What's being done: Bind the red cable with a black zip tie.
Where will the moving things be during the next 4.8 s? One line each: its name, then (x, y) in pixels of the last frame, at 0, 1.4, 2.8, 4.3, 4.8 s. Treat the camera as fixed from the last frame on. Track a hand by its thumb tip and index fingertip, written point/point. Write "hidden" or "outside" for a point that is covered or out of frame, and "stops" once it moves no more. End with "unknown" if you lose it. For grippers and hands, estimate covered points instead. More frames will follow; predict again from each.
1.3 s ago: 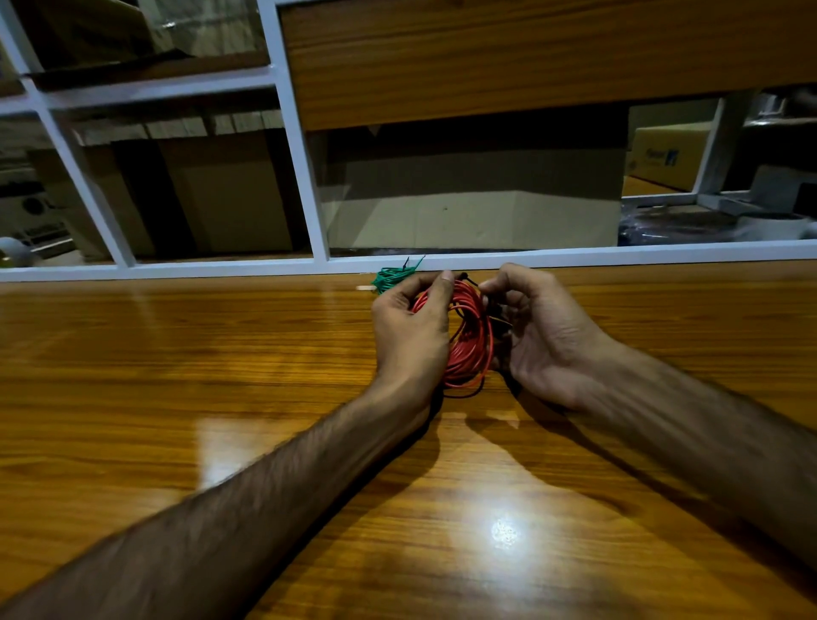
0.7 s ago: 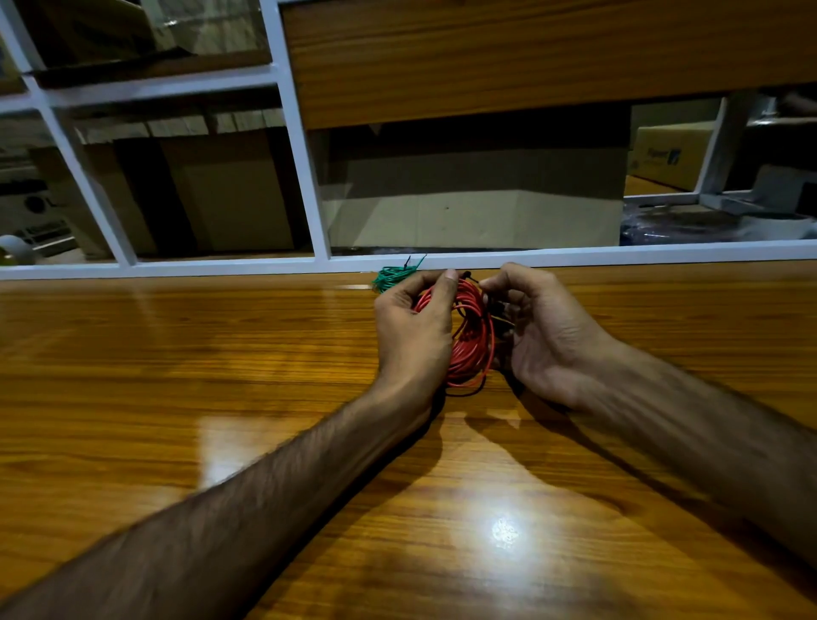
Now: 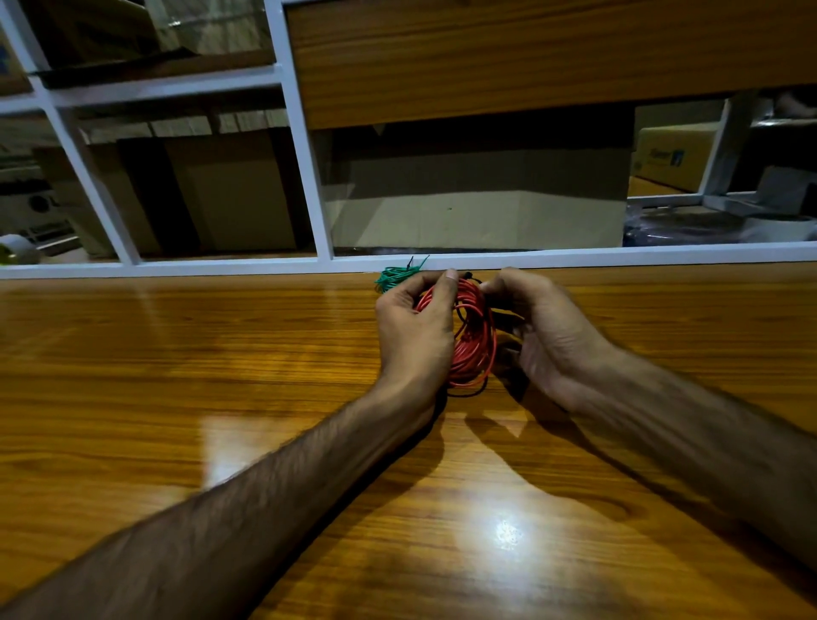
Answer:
right hand: (480, 287)/(474, 296) (480, 272)/(476, 275) (484, 272)/(486, 263) (480, 278)/(475, 272) (485, 274)/(480, 266)

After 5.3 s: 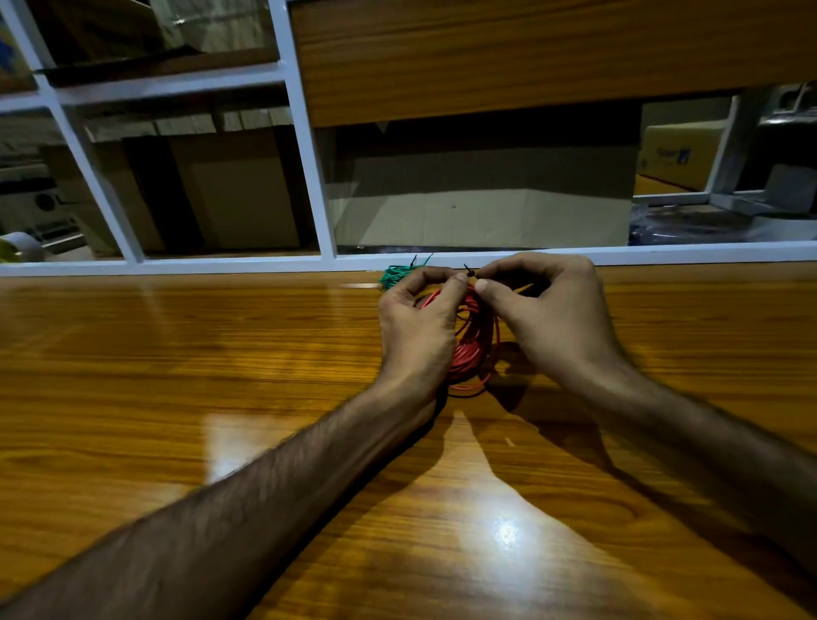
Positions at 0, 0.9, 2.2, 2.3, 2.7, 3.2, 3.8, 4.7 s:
coiled red cable: (467, 337) (491, 350) (506, 367) (505, 367) (498, 366) (498, 362) stops
black zip tie: (471, 275) (500, 295) (523, 286) (524, 287) (515, 285) (516, 272) (511, 276) (509, 262)
left hand: (462, 278)/(465, 280) (490, 289)/(493, 291) (515, 303)/(514, 317) (514, 303)/(512, 317) (503, 303)/(506, 317) (503, 296)/(497, 317) (491, 298)/(489, 312) (499, 290)/(497, 310)
right hand: (483, 277)/(479, 267) (494, 276)/(491, 281) (538, 269)/(529, 255) (540, 269)/(531, 251) (529, 258)/(527, 256) (494, 277)/(504, 289) (495, 293)/(505, 299) (502, 272)/(497, 284)

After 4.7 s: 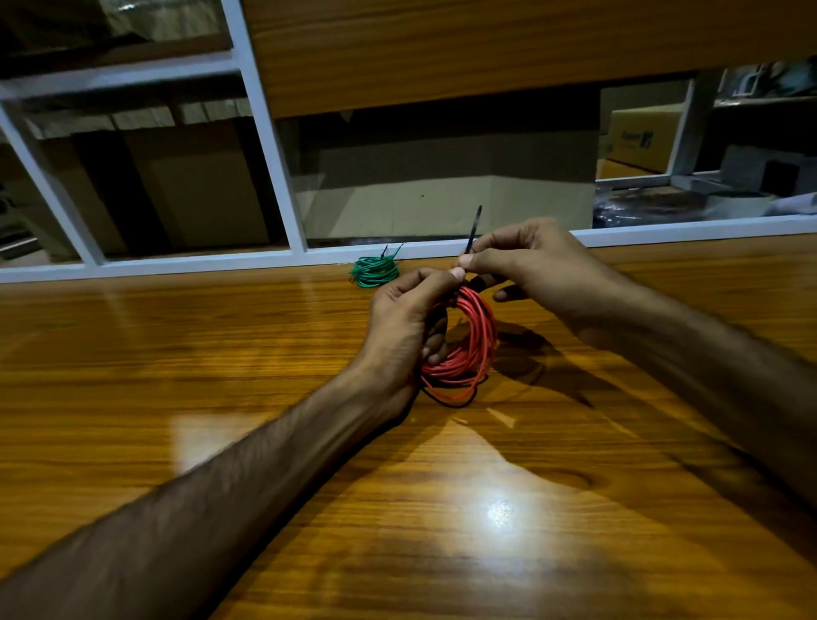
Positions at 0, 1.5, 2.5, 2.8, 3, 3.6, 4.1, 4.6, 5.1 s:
coiled red cable: (461, 341) (435, 303) (435, 315) (439, 303) (453, 275) (429, 262) (422, 270) stops
black zip tie: (468, 248) (467, 244) (428, 258) (436, 249) (463, 238) (440, 243) (430, 256) (427, 254) hidden
left hand: (461, 276)/(458, 295) (446, 282)/(432, 261) (403, 273)/(404, 275) (397, 268)/(414, 264) (383, 266)/(399, 269) (356, 264)/(363, 259) (366, 269)/(374, 268) (379, 273)/(384, 271) (384, 278)/(389, 269)
right hand: (463, 259)/(459, 271) (472, 250)/(458, 250) (458, 298)/(439, 271) (459, 282)/(447, 259) (482, 260)/(469, 256) (444, 250)/(448, 260) (434, 244)/(453, 258) (494, 261)/(498, 262) (503, 287)/(496, 280)

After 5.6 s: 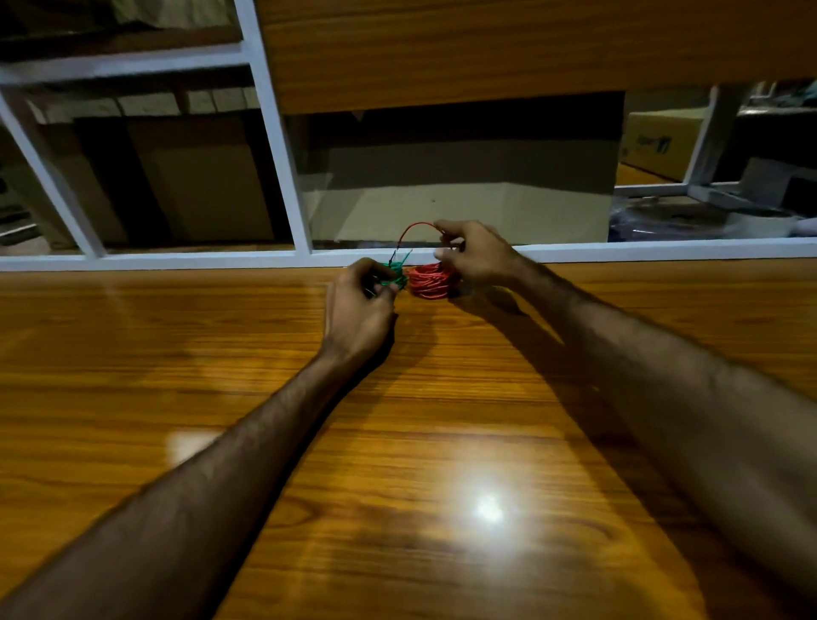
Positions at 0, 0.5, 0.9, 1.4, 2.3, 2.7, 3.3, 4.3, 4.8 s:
coiled red cable: (430, 280) (444, 282) (437, 285) (429, 266) (448, 264) (448, 263) (446, 271) (446, 277) (439, 284)
black zip tie: hidden hidden hidden hidden (474, 244) (474, 245) (472, 249) (466, 250) (457, 253)
left hand: (390, 282)/(394, 273) (402, 283)/(400, 286) (428, 279)/(436, 288) (416, 277)/(426, 269) (413, 275)/(418, 271) (411, 273)/(415, 265) (409, 283)/(416, 276) (415, 281)/(415, 273) (401, 276)/(408, 278)
right hand: (438, 250)/(439, 220) (459, 298)/(449, 282) (448, 304)/(434, 289) (447, 278)/(444, 261) (466, 263)/(469, 232) (467, 263)/(472, 232) (464, 268)/(468, 237) (460, 270)/(467, 237) (456, 274)/(468, 238)

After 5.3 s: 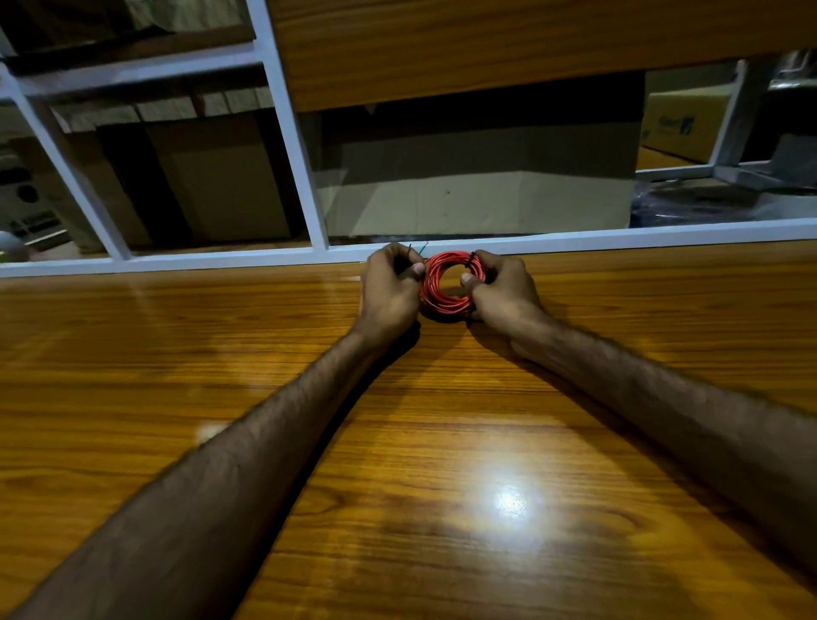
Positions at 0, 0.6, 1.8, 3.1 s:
black zip tie: (471, 260) (457, 270) (477, 258) (459, 256)
left hand: (413, 270)/(423, 265) (384, 268)/(378, 254) (441, 261)/(445, 260) (408, 274)/(415, 260)
right hand: (465, 270)/(466, 251) (446, 284)/(444, 269) (464, 274)/(465, 255) (460, 241)/(471, 252)

